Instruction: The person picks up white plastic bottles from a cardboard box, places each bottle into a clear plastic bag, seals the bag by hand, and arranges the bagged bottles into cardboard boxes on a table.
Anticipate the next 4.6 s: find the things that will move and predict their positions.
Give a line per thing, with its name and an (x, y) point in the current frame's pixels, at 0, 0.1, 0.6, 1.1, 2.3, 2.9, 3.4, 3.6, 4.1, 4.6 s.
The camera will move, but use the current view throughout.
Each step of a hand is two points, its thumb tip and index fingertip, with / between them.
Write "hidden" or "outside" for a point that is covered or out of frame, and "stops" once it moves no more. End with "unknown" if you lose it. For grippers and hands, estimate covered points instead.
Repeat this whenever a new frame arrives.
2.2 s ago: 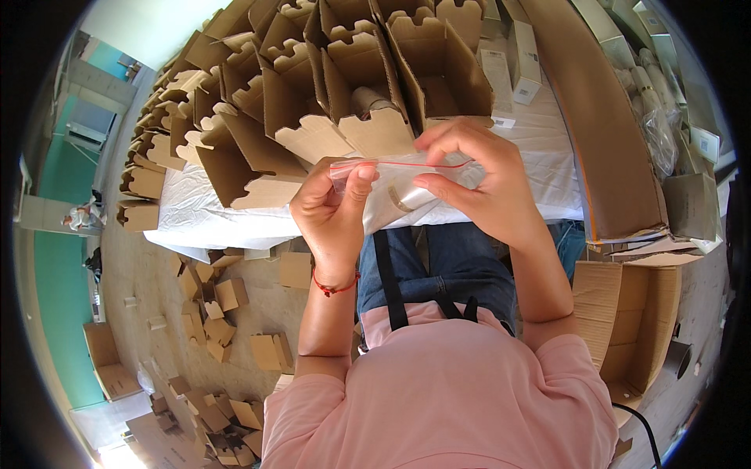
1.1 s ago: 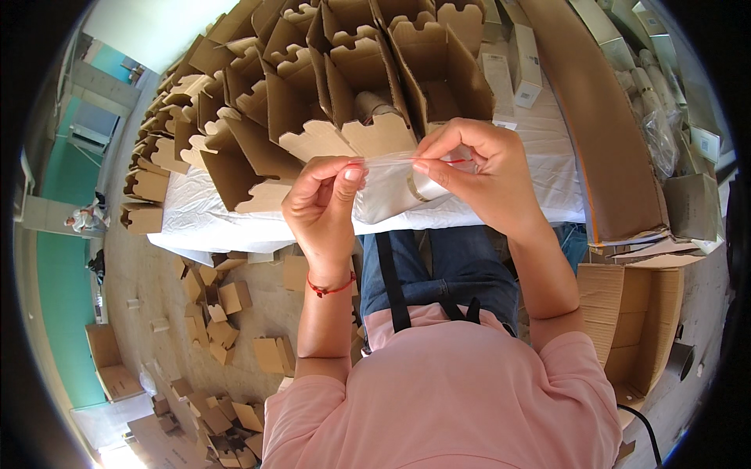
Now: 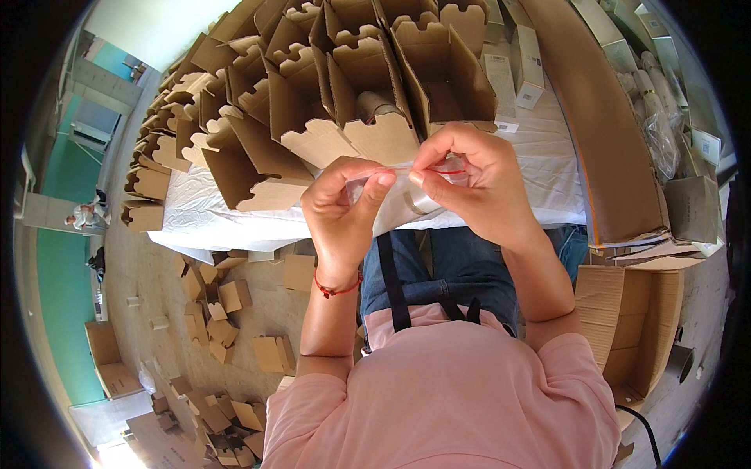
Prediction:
white bottle in clear zip bag: (406, 199) (406, 199) (400, 200) (402, 203) (407, 218) (403, 212) (404, 214) (404, 209) (408, 202) (412, 199)
left hand: (389, 177)/(383, 171) (393, 177)/(387, 171) (384, 177)/(378, 173) (388, 185)/(382, 179) (381, 177)/(385, 171) (384, 174)/(385, 170) (382, 174)/(386, 174) (390, 173)/(390, 170) (374, 164)/(381, 169) (368, 167)/(368, 158)
right hand: (421, 179)/(423, 169) (421, 178)/(423, 169) (426, 182)/(427, 168) (417, 184)/(419, 181) (439, 168)/(444, 170) (427, 178)/(421, 159) (428, 172)/(424, 167) (419, 175)/(417, 167) (431, 162)/(431, 155) (425, 154)/(425, 149)

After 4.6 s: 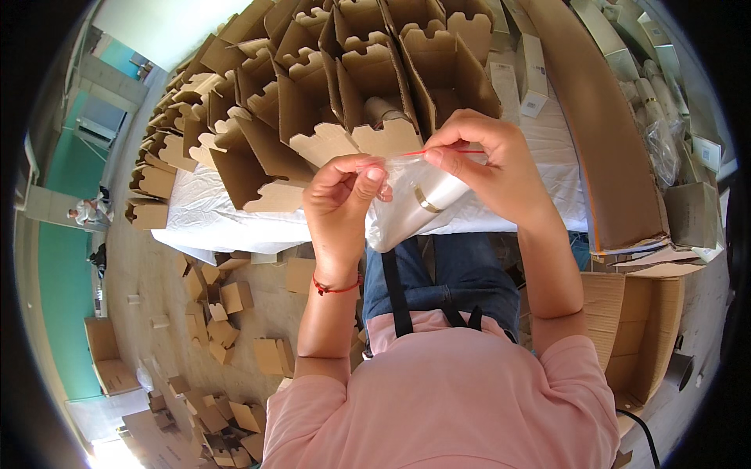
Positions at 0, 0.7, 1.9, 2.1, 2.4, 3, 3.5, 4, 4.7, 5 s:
white bottle in clear zip bag: (418, 203) (415, 211) (431, 60) (427, 86) (437, 90) (453, 104) stops
slim pale gold product carton: (532, 74) (532, 74) (532, 74) (532, 74) (532, 74) (532, 74) (537, 59) (526, 57) (549, 45) (492, 0)
left hand: (376, 170)/(376, 162) (398, 185)/(394, 178) (367, 194)/(358, 168) (371, 199)/(364, 176) (381, 198)/(381, 179) (404, 94)/(388, 75) (401, 146)/(399, 124) (402, 208)/(406, 191) (436, 194)/(442, 180) (444, 184)/(448, 174)
right hand: (431, 159)/(431, 154) (420, 186)/(422, 181) (456, 55)/(455, 52) (450, 95)/(450, 95) (452, 115)/(448, 106) (520, 94)/(542, 75) (508, 112)/(532, 76) (504, 112)/(513, 80) (556, 86)/(569, 68) (501, 19)/(511, 13)

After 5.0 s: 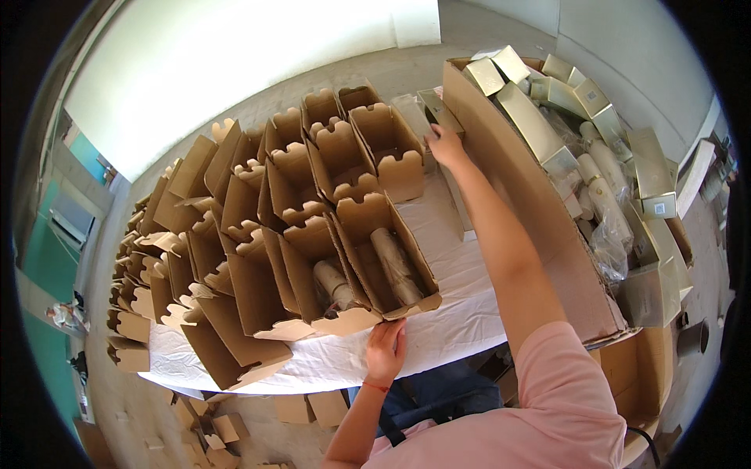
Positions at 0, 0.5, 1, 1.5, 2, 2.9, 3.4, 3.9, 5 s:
white bottle in clear zip bag: hidden hidden hidden hidden (597, 218) (587, 208) (578, 194) (419, 293) (371, 332)
open brown cardboard box: (326, 277) (326, 277) (326, 277) (326, 277) (325, 285) (444, 242) stops
slim pale gold product carton: (459, 205) (459, 205) (459, 172) (438, 114) stops
left hand: (401, 331)/(402, 321) (399, 332)/(401, 322) (400, 334)/(401, 324) (402, 335)/(403, 327) (343, 249)/(326, 273) (594, 189)/(605, 182) (600, 189)/(617, 169) (323, 297)/(378, 244) (317, 358)/(330, 304)
right hand: (424, 136)/(433, 122) (461, 230)/(485, 200) (461, 207)/(479, 183) (440, 155)/(449, 135) (467, 292)/(467, 277) (474, 307)/(480, 304) (474, 307)/(478, 304) (406, 404)/(388, 398) (432, 392)/(425, 340)

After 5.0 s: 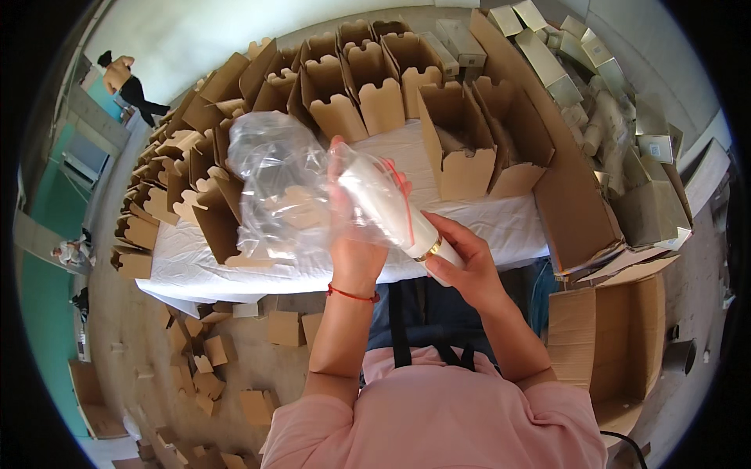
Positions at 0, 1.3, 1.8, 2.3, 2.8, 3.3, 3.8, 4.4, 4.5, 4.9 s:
white bottle in clear zip bag: (381, 205) (413, 228) (423, 232) (449, 245) (419, 249) (410, 247) stops
left hand: (330, 184)/(352, 147) (393, 214)/(419, 207) (403, 243)/(410, 234) (443, 272)/(442, 245) (381, 222)/(378, 221) (385, 220)/(382, 218) (388, 223)/(389, 219) (402, 225)/(398, 217) stops
right hand: (432, 264)/(432, 212) (445, 241)/(454, 214) (452, 198)/(447, 201) (466, 192)/(458, 190) (464, 201)/(461, 192) (416, 231)/(418, 223) (420, 232)/(425, 224) (420, 228)/(428, 225) (421, 228)/(429, 224) (420, 229)/(425, 215)

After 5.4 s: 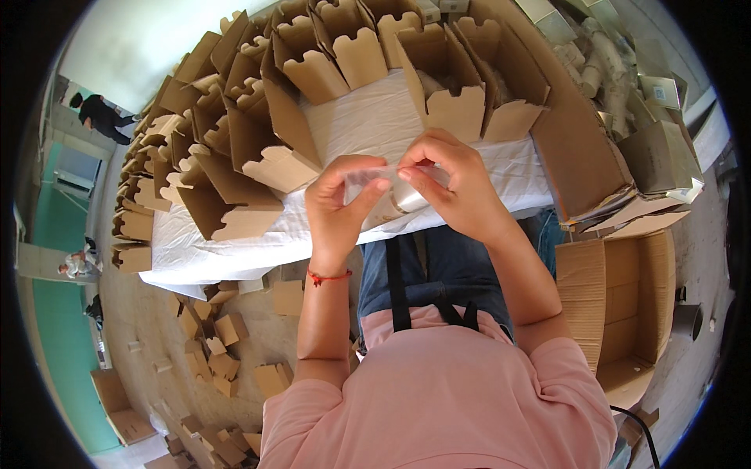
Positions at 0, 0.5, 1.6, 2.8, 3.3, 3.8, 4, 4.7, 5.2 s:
white bottle in clear zip bag: (395, 199) (383, 190) (403, 210) (401, 213) (401, 208) (387, 215) (378, 224) (298, 252) (350, 154)
open brown cardboard box: (272, 138) (272, 138) (272, 138) (272, 138) (272, 138) (272, 138) (272, 138) (288, 125) (353, 136)
left hand: (382, 178)/(375, 167) (359, 170)/(354, 165) (384, 177)/(384, 169) (382, 169)/(379, 166) (386, 186)/(388, 179) (376, 196)/(376, 191) (374, 214)/(365, 194) (294, 245)/(309, 221) (364, 133)/(360, 125)
right hand: (405, 176)/(408, 168) (419, 176)/(422, 155) (420, 176)/(433, 172) (423, 161)/(434, 158) (415, 183)/(415, 174) (419, 194)/(421, 189) (404, 198)/(407, 198) (326, 119)/(335, 115) (395, 149)/(403, 139)

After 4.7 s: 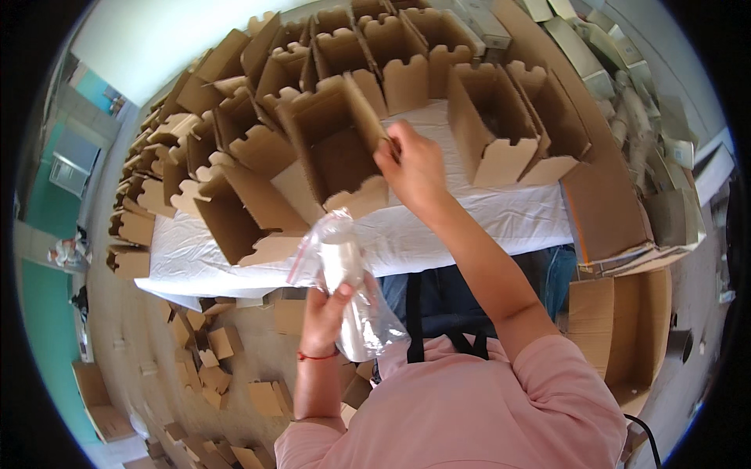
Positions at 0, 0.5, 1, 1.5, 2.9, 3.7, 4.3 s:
white bottle in clear zip bag: (346, 287) (398, 187) (396, 179) (449, 162) stops
white gold-collared bottle in clear zip bag: hidden hidden hidden hidden (454, 288) (452, 254) (462, 253)
open brown cardboard box: (336, 147) (407, 169) (402, 162) (448, 167) (449, 146) stops
left hand: (351, 283)/(357, 255) (419, 168)/(410, 157) (418, 160)/(410, 140) (595, 123)/(589, 114) (438, 293)/(436, 248) (398, 227)/(419, 197) (397, 225)/(414, 211)
right hand: (381, 147)/(392, 144) (450, 189)/(458, 179) (447, 200)/(460, 161) (489, 207)/(503, 179) (502, 240)/(492, 221) (497, 211)/(493, 204) (520, 212)/(524, 205)

